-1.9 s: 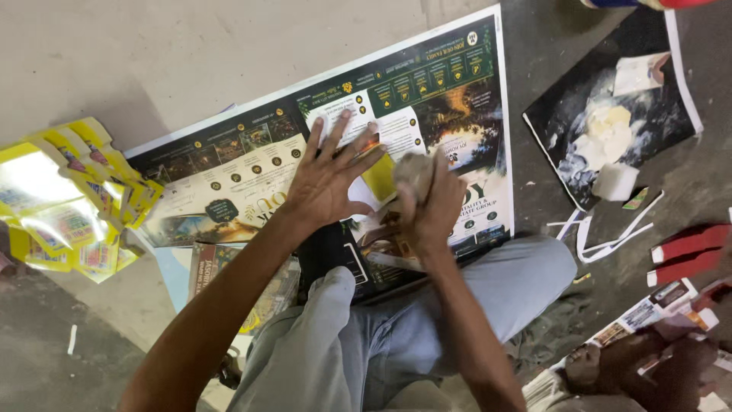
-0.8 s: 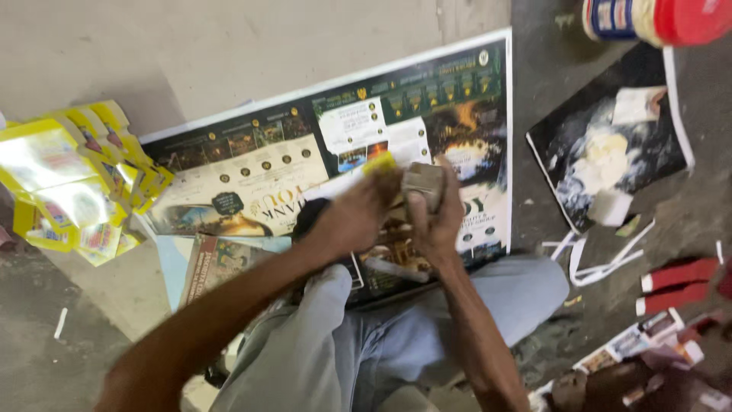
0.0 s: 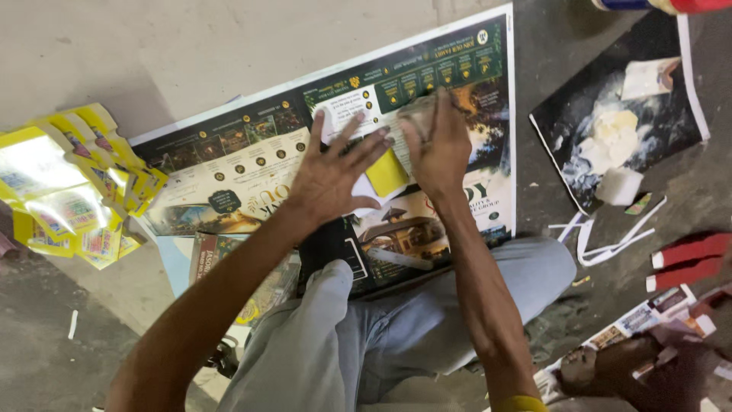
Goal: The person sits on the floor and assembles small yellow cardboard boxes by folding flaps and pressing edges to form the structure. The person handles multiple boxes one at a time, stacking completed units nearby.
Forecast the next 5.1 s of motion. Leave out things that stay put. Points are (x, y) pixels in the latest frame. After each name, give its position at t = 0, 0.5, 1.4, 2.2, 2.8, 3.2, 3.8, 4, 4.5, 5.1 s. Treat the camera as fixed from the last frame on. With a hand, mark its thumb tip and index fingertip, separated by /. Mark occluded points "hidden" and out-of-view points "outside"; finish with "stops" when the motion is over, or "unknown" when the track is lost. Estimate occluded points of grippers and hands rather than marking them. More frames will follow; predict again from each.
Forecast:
brown wrapped brick: (421, 117) (395, 171) (443, 166) (389, 35) stops
bundle of yellow-and-white box blanks: (373, 181) (363, 182) (358, 176) (348, 172) (365, 167) (467, 42) (475, 36) stops
bundle of yellow-and-white box blanks: (43, 183) (43, 183) (43, 183) (43, 183) (43, 183) (43, 183) (43, 183) (27, 172) outside (347, 181)
left hand: (378, 210)/(384, 144) (372, 211)/(385, 147) (395, 217)/(405, 190) (388, 206)/(389, 164) (308, 181)/(304, 150) (254, 225)/(245, 205) (106, 207)/(70, 173) (101, 201)/(74, 167) (27, 191)/(21, 191) (335, 183)/(335, 142)
right hand: (402, 126)/(430, 99) (387, 175)/(418, 149) (432, 180)/(459, 150) (431, 133)/(414, 163) (392, 142)/(397, 133) (503, 7)/outside (338, 186)/(340, 172) (339, 186)/(338, 172) (352, 179)/(350, 159) (382, 191)/(373, 164)

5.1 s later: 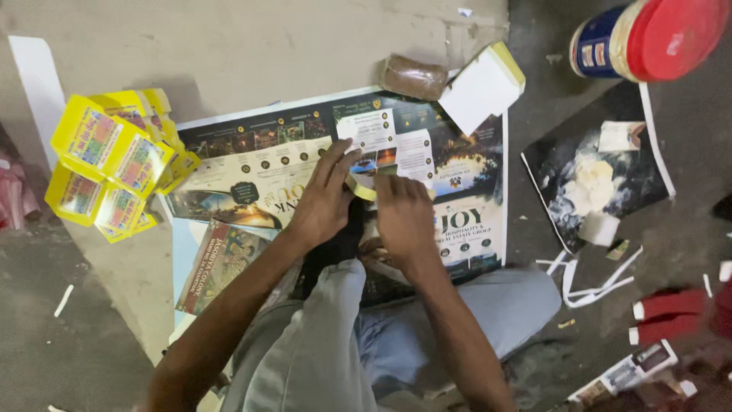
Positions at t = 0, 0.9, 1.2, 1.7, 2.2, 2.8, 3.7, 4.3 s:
bundle of yellow-and-white box blanks: (364, 188) (368, 179) (388, 188) (376, 194) (364, 188) (388, 185) (371, 186) (351, 169)
left hand: (348, 196)/(355, 158) (352, 183)/(360, 162) (366, 178)/(376, 171) (357, 179)/(366, 172) (346, 190)/(362, 168) (367, 194)/(357, 181) (370, 200)/(365, 196) (365, 181)/(357, 182)
right hand: (389, 209)/(384, 183) (384, 178)/(380, 163) (374, 176)/(380, 167) (364, 182)/(367, 171) (374, 185)/(375, 179) (401, 182)/(411, 179) (391, 192)/(397, 198) (327, 169)/(329, 158)

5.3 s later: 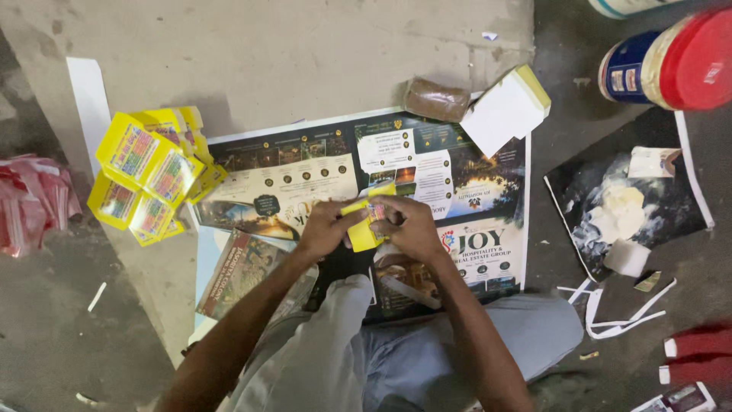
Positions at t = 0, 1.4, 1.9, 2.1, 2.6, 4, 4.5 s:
bundle of yellow-and-white box blanks: (367, 220) (382, 220) (388, 219) (389, 218) (385, 212) stops
left hand: (363, 216)/(364, 208) (375, 247)/(386, 237) (378, 243)/(389, 230) (383, 242)/(390, 231) (385, 243)/(390, 230) (372, 239)/(382, 224) (380, 238)/(391, 225)
right hand: (373, 230)/(373, 200) (402, 234)/(400, 213) (402, 254)/(399, 225) (442, 232)/(437, 224) (457, 171)/(437, 186) (466, 179)/(444, 180) (426, 146)/(423, 154)

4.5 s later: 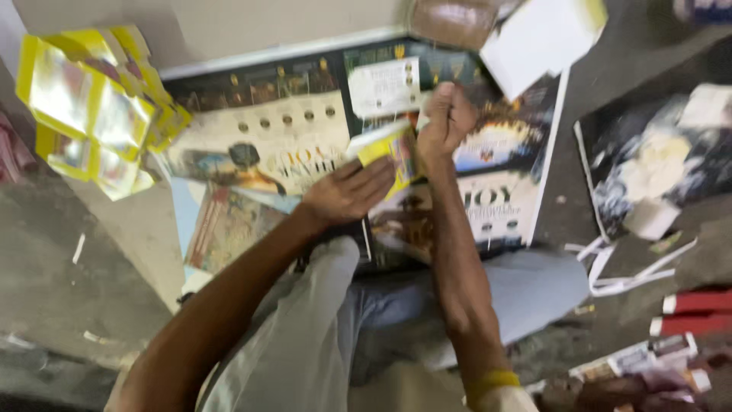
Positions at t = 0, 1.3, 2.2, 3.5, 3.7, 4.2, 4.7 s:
brown wrapped brick: (452, 19) (423, 170) (470, 165) (415, 30) stops
bundle of yellow-and-white box blanks: (384, 158) (383, 158) (391, 161) (413, 146) (407, 159) (393, 160) (379, 152)
left hand: (377, 188)/(390, 173) (379, 192)/(391, 178) (381, 208)/(394, 192) (388, 151)/(378, 98) (376, 152)/(379, 112) (368, 153)/(374, 133) (354, 147)/(372, 133)
right hand: (435, 78)/(432, 88) (417, 176)/(430, 153) (460, 185)/(485, 165) (420, 150)/(427, 136) (417, 174)/(421, 154) (399, 173)/(417, 149) (395, 161)/(408, 149)

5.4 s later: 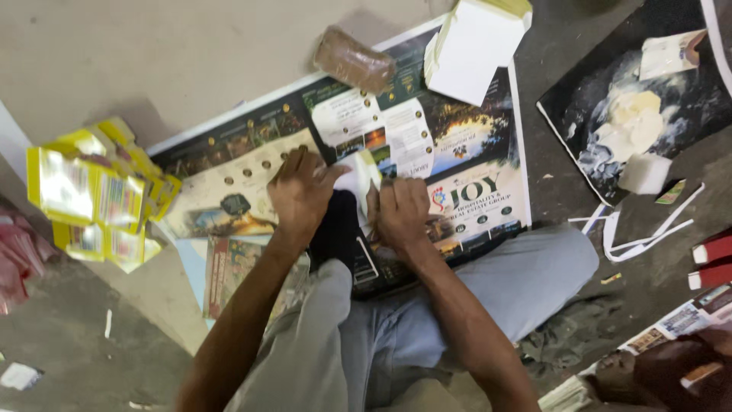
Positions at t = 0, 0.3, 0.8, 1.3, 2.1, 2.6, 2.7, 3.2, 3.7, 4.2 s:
bundle of yellow-and-white box blanks: (359, 180) (345, 186) (348, 207) (351, 202) (354, 203) (358, 184) (364, 184) (366, 188) (343, 187) (346, 204)
left hand: (344, 166)/(323, 170) (359, 199)/(349, 204) (342, 197)/(342, 206) (339, 191)/(332, 201) (348, 233)/(353, 203) (393, 233)/(388, 186) (389, 229)/(386, 182) (367, 222)/(363, 187) (355, 194)/(345, 194) (341, 195)/(344, 200)
right hand: (373, 184)/(383, 188) (359, 208)/(368, 206) (344, 225)/(332, 170) (349, 221)/(329, 171) (355, 216)/(334, 170) (384, 187)/(376, 207) (382, 184)/(375, 205) (393, 183)/(408, 165) (359, 217)/(363, 215) (352, 225)/(329, 174)

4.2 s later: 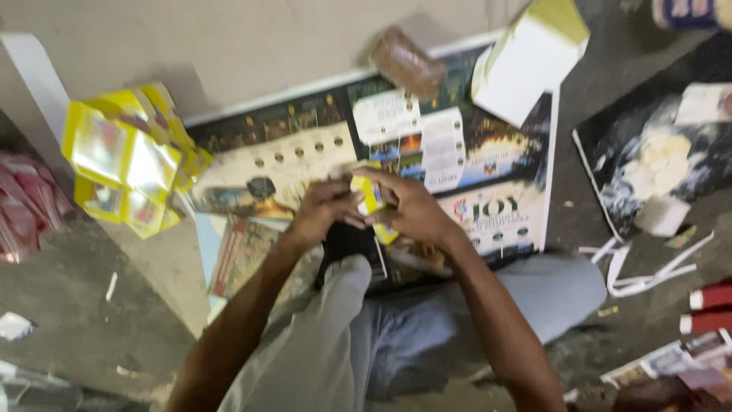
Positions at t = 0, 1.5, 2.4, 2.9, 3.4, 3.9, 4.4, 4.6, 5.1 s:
bundle of yellow-and-white box blanks: (369, 203) (373, 198) (381, 182) (384, 171) (388, 174) (370, 179) (387, 186) (390, 187) (389, 179)
left hand: (366, 193)/(367, 197) (346, 191)/(342, 185) (408, 229)/(414, 190) (417, 202)/(421, 161) (406, 206)/(406, 155) (392, 216)/(354, 145) (397, 198)/(425, 132) (393, 205)/(430, 141) (401, 226)/(418, 153)
right hand: (372, 224)/(357, 170) (376, 218)/(356, 167) (423, 187)/(410, 208) (484, 154)/(481, 175) (415, 164)/(425, 148) (387, 178)/(399, 173) (401, 182)/(422, 153) (389, 199)/(402, 176) (431, 131)/(417, 137)

